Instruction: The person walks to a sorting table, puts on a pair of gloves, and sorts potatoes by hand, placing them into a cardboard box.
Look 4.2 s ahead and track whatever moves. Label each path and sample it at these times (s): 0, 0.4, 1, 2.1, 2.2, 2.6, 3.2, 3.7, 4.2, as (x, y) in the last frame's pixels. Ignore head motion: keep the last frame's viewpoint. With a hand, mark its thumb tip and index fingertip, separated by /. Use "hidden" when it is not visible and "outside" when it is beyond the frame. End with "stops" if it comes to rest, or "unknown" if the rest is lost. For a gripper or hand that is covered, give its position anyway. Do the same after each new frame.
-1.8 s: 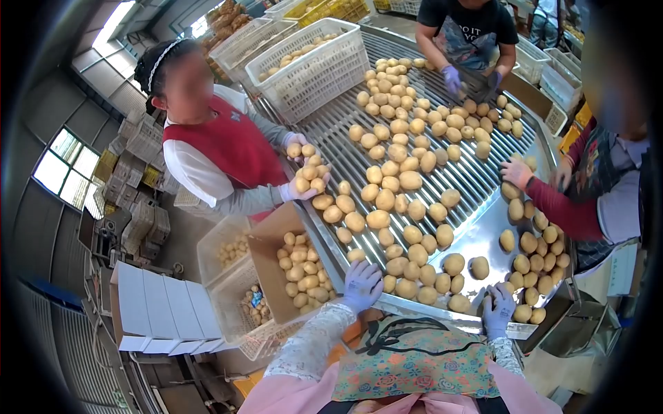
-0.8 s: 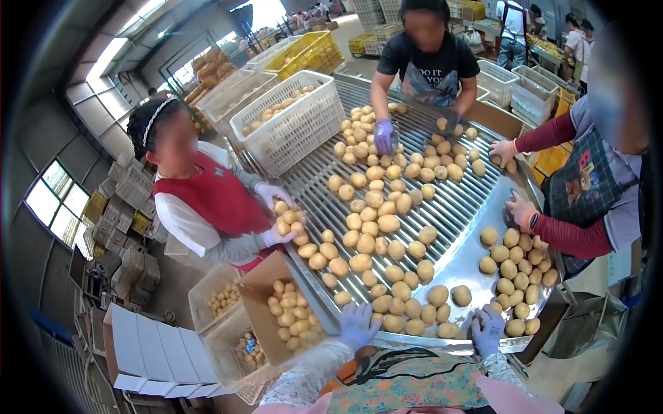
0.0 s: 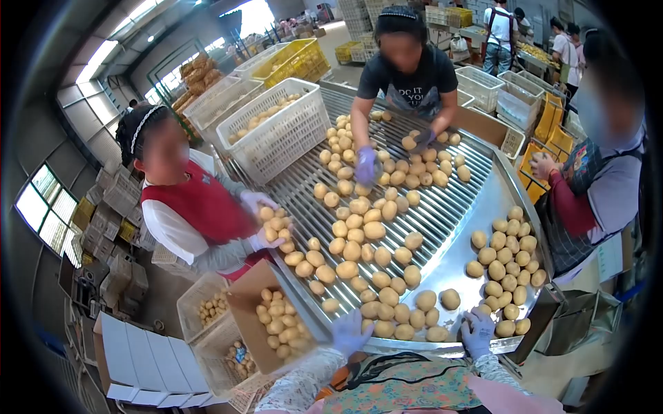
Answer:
left hand: (373, 326)/(360, 314) (372, 325)/(360, 317) (398, 364)/(397, 353) (416, 376)/(420, 374) (415, 373)/(422, 368) (417, 365)/(427, 357) (427, 338)/(423, 315) (382, 290)/(378, 289) (379, 258)/(376, 245)
right hand: (465, 325)/(468, 316) (465, 325)/(468, 316) (465, 325)/(468, 317) (469, 324)/(471, 317) (469, 325)/(471, 317) (425, 346)/(424, 332) (435, 280)/(436, 274) (396, 284)/(393, 270) (417, 281)/(414, 279)

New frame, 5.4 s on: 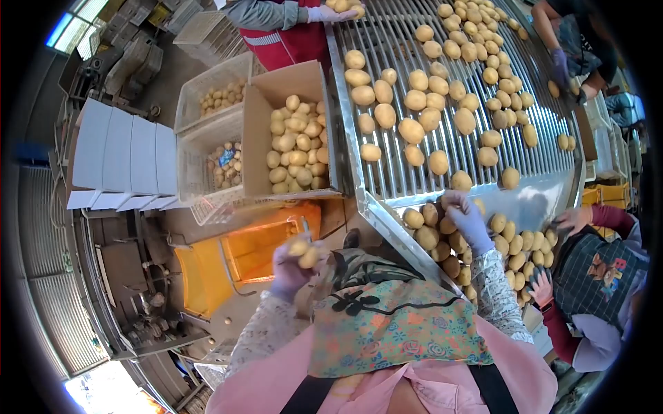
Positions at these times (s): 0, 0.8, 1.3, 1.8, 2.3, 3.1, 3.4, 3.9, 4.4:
small yellow potato: hidden (420, 205) (326, 260) hidden hidden hidden hidden hidden hidden
left hand: (286, 244)/(312, 235) (406, 232)/(409, 219) (283, 240)/(310, 228) (326, 234)/(327, 223) (446, 234)/(449, 221) (412, 147)/(406, 137) (426, 176)/(417, 153) (423, 208)/(423, 176) (430, 240)/(448, 207)
right hand: (446, 206)/(445, 204) (414, 224)/(415, 204) (345, 267)/(337, 230) (458, 237)/(472, 216) (460, 231)/(476, 208) (415, 122)/(421, 115) (462, 195)/(465, 190) (495, 141)/(500, 128) (471, 240)/(481, 227)

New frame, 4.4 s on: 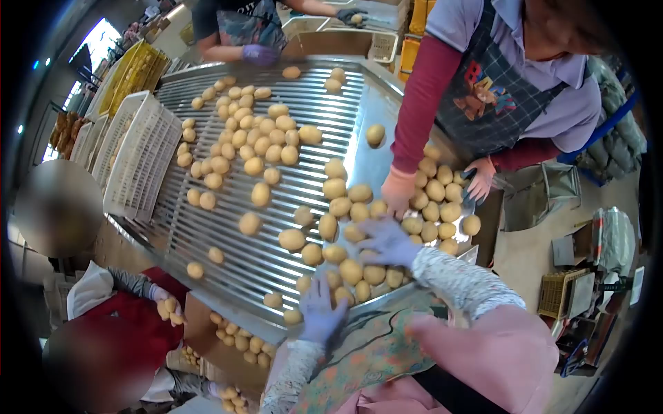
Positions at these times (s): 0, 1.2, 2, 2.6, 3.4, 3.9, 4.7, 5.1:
left hand: (347, 300)/(323, 275) (348, 299)/(339, 284) (398, 291)/(382, 267) (396, 294)/(382, 277) (438, 243)/(422, 239) unknown
right hand: (368, 258)/(361, 242) (387, 272)/(377, 251) (429, 266)/(427, 245) (462, 306)/(466, 288) (525, 326)/(522, 327) unknown

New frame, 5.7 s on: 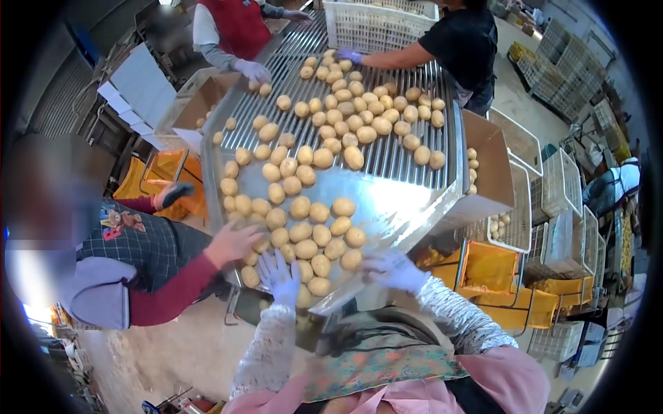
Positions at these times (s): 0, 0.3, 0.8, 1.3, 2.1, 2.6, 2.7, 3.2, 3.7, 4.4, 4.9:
left hand: (295, 264)/(275, 251) (280, 285)/(254, 286) (274, 286)/(263, 295) (280, 297)/(266, 303) (342, 247)/(317, 234) (324, 276)/(306, 256) (330, 253)/(308, 234) (340, 265)/(320, 246) (337, 265)/(317, 247) (320, 284)/(298, 258) (347, 239)/(336, 227)
right hand: (372, 278)/(365, 260) (427, 175)/(438, 145) (417, 134)/(421, 117) (406, 87)/(399, 82) (388, 236)/(371, 217) (374, 247)/(361, 237) (369, 247)/(356, 235) (382, 233)/(368, 220) (382, 229)/(372, 225) (362, 264)/(340, 248) (370, 263)/(357, 255)

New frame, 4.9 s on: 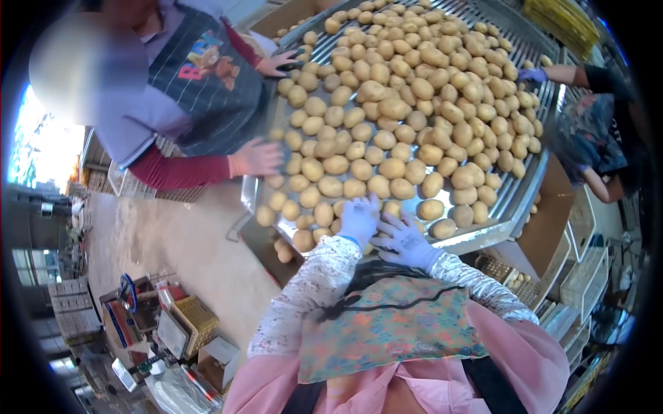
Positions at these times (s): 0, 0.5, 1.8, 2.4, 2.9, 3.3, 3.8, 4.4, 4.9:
brownish potato: (442, 229) (442, 229) (407, 229) (543, 219) hidden hidden hidden hidden hidden
yellow potato: hidden hidden (436, 211) (436, 211) (426, 210) (482, 232) (496, 269) hidden hidden
left hand: (374, 218)/(370, 200) (394, 219)/(396, 205) (372, 229)/(366, 203) (336, 246)/(335, 219) (335, 251)/(329, 224) (356, 251)/(360, 224) (372, 231)/(363, 204) (359, 237)/(348, 212) (354, 165)/(355, 149)
right hand: (382, 254)/(374, 241) (429, 230)/(433, 204) (407, 242)/(410, 210) (547, 222)/(549, 217) (426, 225)/(428, 199) (469, 237)/(471, 220) (489, 276)/(500, 262) (384, 248)/(373, 236) (393, 178)/(383, 162)

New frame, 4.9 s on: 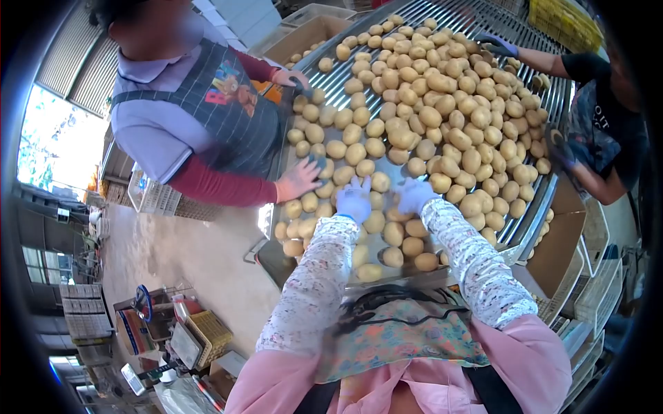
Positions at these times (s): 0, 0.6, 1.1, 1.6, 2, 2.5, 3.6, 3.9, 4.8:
oval yellow potato: hidden (452, 253) (557, 255) hidden hidden hidden hidden hidden hidden
small oval potato: hidden (432, 239) (549, 244) hidden hidden hidden hidden hidden hidden
tan potato: hidden hidden hidden hidden (488, 240) (488, 240) (488, 239) (470, 240) (452, 244)
left hand: (366, 194)/(366, 178) (429, 244)/(425, 216) (342, 262)/(332, 237) (335, 275)/(323, 250) (391, 277)/(391, 249) (390, 202)/(393, 185) (373, 280)/(373, 254) (358, 263)/(348, 241) (352, 273)/(347, 247)
right hand: (402, 207)/(394, 191) (466, 241)/(446, 238) (541, 257)/(538, 246) (406, 268)/(406, 239) (421, 272)/(420, 256) (426, 249)/(435, 225) (487, 248)/(495, 229) (465, 251)/(470, 231) (417, 265)/(420, 246)

